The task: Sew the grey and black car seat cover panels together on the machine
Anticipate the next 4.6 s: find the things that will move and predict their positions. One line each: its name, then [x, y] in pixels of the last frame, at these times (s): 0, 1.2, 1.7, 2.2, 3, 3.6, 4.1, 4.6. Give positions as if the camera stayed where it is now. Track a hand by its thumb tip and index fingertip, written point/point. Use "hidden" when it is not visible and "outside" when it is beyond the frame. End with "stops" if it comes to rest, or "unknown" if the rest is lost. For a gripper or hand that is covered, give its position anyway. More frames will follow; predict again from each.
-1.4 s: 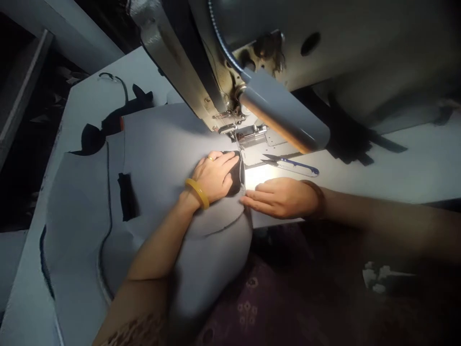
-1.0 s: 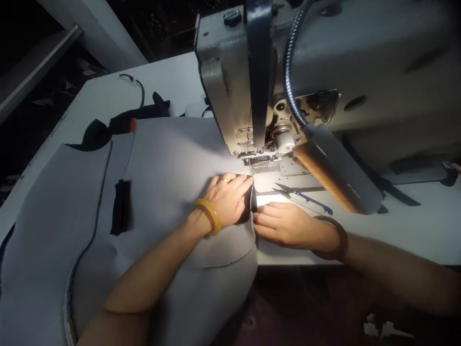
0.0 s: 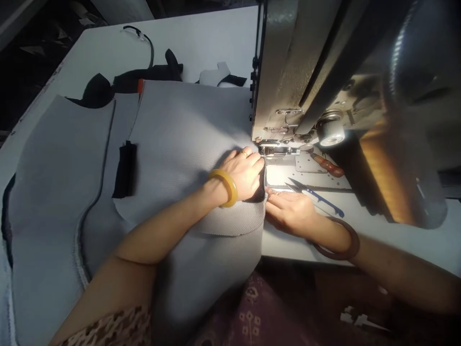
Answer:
grey and black car seat cover: [144, 197] [152, 200] [146, 196] [151, 190] [147, 234] [126, 225] [101, 214] [130, 204]
left hand: [259, 174]/[260, 166] [264, 178]/[258, 175] [261, 171]/[256, 171] [265, 178]/[253, 178] [189, 226]/[178, 211] unknown
right hand: [266, 203]/[269, 209] [267, 203]/[264, 204] [266, 191]/[268, 195] [265, 182]/[264, 182] [230, 309]/[222, 272] unknown

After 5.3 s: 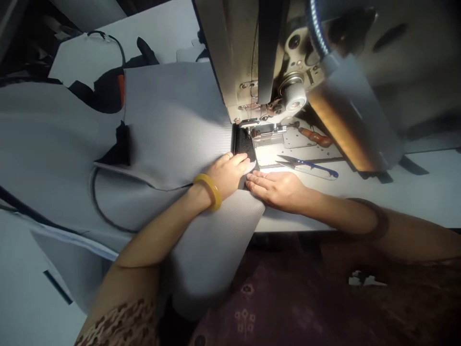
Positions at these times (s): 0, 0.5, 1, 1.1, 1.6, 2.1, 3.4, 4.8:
grey and black car seat cover: [144, 173] [147, 166] [149, 158] [146, 157] [142, 183] [158, 194] [138, 171] [150, 154]
blue-handled thread snips: [308, 166] [308, 166] [308, 166] [308, 166] [331, 182] [435, 200] stops
left hand: [239, 169]/[249, 163] [241, 163]/[245, 162] [239, 150]/[243, 151] [239, 146]/[243, 148] [217, 187]/[217, 165] [197, 166]/[193, 152] [256, 193]/[246, 185] [239, 152]/[237, 156]
right hand: [254, 187]/[245, 188] [252, 176]/[248, 178] [253, 164]/[245, 164] [252, 163]/[243, 161] [252, 207]/[261, 192] [304, 209]/[298, 195] unknown

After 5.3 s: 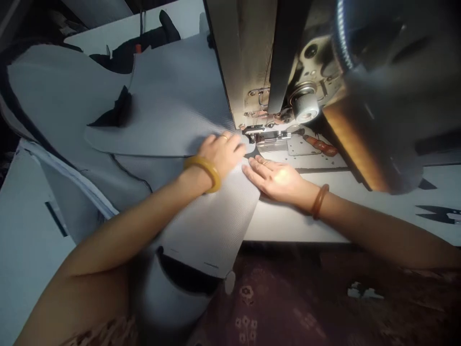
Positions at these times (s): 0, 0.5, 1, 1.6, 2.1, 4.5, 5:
grey and black car seat cover: [144, 161] [148, 158] [146, 155] [150, 150] [155, 153] [148, 161] [151, 160]
right hand: [254, 177]/[245, 167] [251, 179]/[243, 171] [252, 177]/[244, 167] [252, 179]/[241, 171] [250, 178]/[243, 170] [261, 179]/[254, 177] [258, 179]/[244, 170]

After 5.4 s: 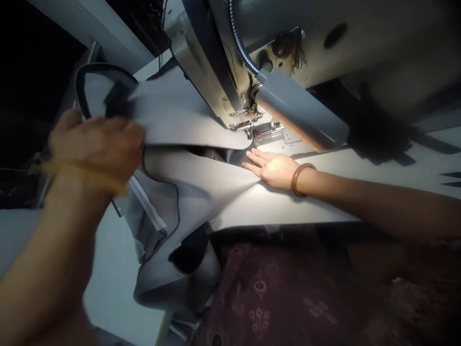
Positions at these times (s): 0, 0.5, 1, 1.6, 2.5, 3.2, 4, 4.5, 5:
grey and black car seat cover: [169, 173] [169, 179] [167, 170] [166, 169] [161, 155] [161, 161] [162, 145] [164, 142] [162, 155]
left hand: [130, 141]/[142, 150] [199, 141]/[213, 140] [232, 150]/[233, 141] [241, 153]/[241, 148] [242, 150]/[241, 154] unknown
right hand: [258, 172]/[245, 163] [258, 166]/[245, 159] [259, 162]/[248, 159] [260, 162]/[249, 158] [255, 159]/[247, 154] [258, 160]/[258, 162] [250, 160]/[246, 163] [250, 158]/[245, 158] unknown

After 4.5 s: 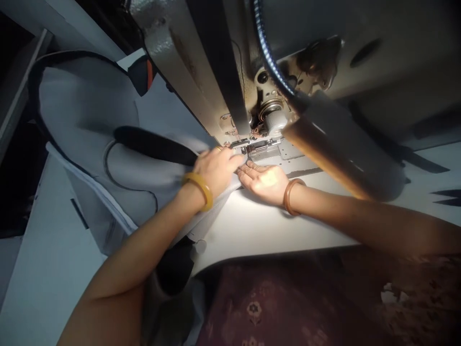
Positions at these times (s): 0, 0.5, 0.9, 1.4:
grey and black car seat cover: [137, 163] [134, 180] [134, 166] [133, 167]
left hand: [231, 163]/[236, 163] [239, 170]/[241, 171] [234, 170]/[237, 172] [239, 167]/[241, 169]

